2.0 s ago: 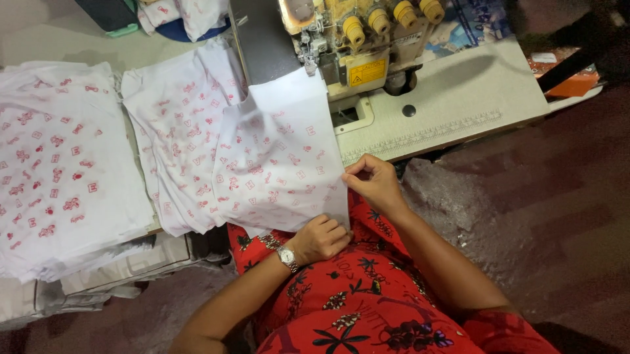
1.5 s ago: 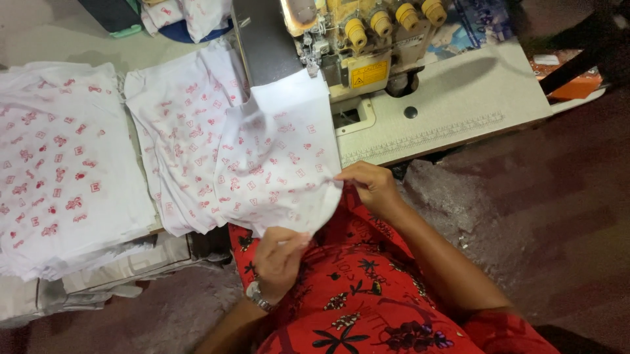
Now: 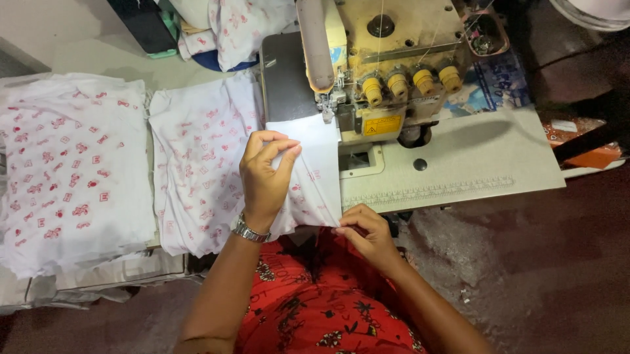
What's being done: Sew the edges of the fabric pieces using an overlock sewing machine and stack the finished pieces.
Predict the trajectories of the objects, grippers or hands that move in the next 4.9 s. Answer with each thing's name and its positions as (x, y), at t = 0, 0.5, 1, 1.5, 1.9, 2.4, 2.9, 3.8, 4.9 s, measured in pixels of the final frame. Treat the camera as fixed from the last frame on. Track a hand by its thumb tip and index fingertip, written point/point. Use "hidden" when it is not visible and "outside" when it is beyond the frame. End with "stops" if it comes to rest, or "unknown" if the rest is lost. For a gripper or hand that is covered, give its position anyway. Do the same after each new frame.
white fabric piece with red print: (300, 179) (302, 174) (303, 173) (303, 173) (304, 172) (302, 159) (306, 142) (298, 113) (286, 102)
left hand: (297, 145)/(296, 144) (299, 142)/(298, 139) (298, 140)/(298, 137) (298, 139)/(298, 137) (300, 137)/(300, 135) (296, 125)/(288, 126) (296, 119)/(291, 109) (288, 112)/(283, 91) (276, 86)/(262, 68)
right hand: (337, 228)/(337, 226) (337, 227)/(338, 224) (339, 228)/(340, 224) (339, 231)/(338, 227) (339, 231)/(339, 226) (336, 215)/(337, 211) (332, 193)/(334, 190) (332, 151)/(333, 149) (324, 258)/(320, 252)

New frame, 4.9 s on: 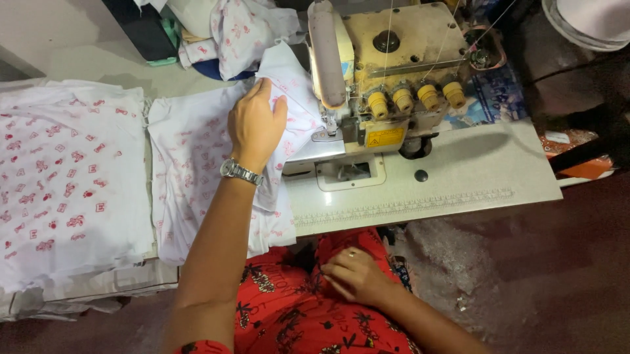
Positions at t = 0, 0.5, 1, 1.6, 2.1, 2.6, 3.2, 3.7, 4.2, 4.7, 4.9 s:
white fabric piece with red print: (290, 113) (285, 107) (283, 104) (259, 159) (315, 193) (324, 188) (266, 224) (253, 291) (274, 216) (290, 221) (292, 216)
left hand: (280, 98)/(266, 79) (274, 87)/(262, 77) (264, 80)/(262, 81) (233, 133)/(221, 122) (303, 210)/(296, 195) (296, 200)/(297, 198) (245, 197)/(254, 184) (214, 272)/(223, 256) (183, 162)/(183, 139) (312, 169)/(323, 153) (316, 154)/(319, 158)
right hand: (327, 270)/(323, 265) (353, 233)/(354, 231) (367, 255)/(375, 248) (328, 228)/(321, 194) (341, 162)/(341, 156) (351, 143)/(347, 135) (296, 266)/(306, 229) (292, 243)/(289, 235) (335, 158)/(337, 153) (325, 161)/(338, 151) (321, 162)/(342, 155)

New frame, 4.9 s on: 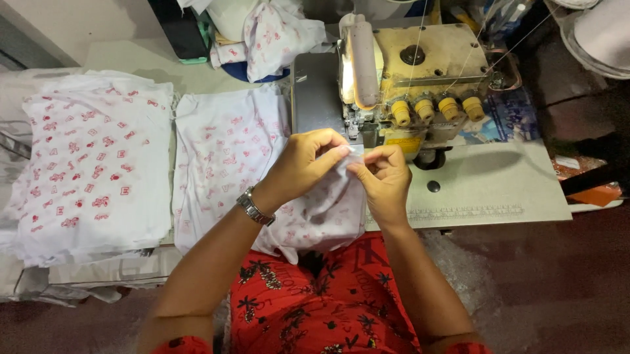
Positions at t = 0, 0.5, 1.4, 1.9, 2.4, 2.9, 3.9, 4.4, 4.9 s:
white fabric piece with red print: (317, 208) (314, 209) (308, 210) (308, 208) (307, 202) (301, 201) (316, 235) (272, 224) (319, 190)
left hand: (346, 151)/(348, 156) (341, 153)/(343, 157) (330, 160)/(343, 151) (331, 163)/(343, 156) (331, 136)/(334, 136) (318, 127)/(323, 125) (170, 151)/(170, 151) (229, 92)/(224, 84) (353, 124)/(358, 117)
right hand: (347, 161)/(367, 156) (345, 161)/(357, 156) (338, 156)/(346, 152) (341, 154)/(349, 151) (338, 177)/(340, 175) (318, 207)/(326, 206) (431, 288)/(441, 284) (355, 283)/(357, 285) (365, 226)/(378, 213)

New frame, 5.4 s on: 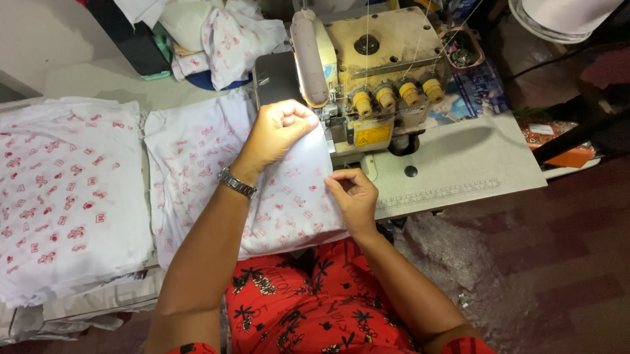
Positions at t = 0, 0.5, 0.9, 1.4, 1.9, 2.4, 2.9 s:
white fabric piece with red print: (293, 189) (290, 192) (292, 193) (296, 200) (301, 202) (280, 188) (282, 184)
left hand: (313, 121)/(314, 116) (308, 122)/(310, 118) (307, 124)/(309, 122) (314, 132)/(315, 133) (317, 138)/(306, 144) (335, 169)/(328, 145) (328, 161)/(321, 140)
right hand: (326, 179)/(333, 177) (326, 175)/(332, 175) (333, 174)/(341, 174) (331, 188)/(339, 185) (328, 195)/(335, 193) (337, 196)/(347, 193) (339, 184)/(347, 182)

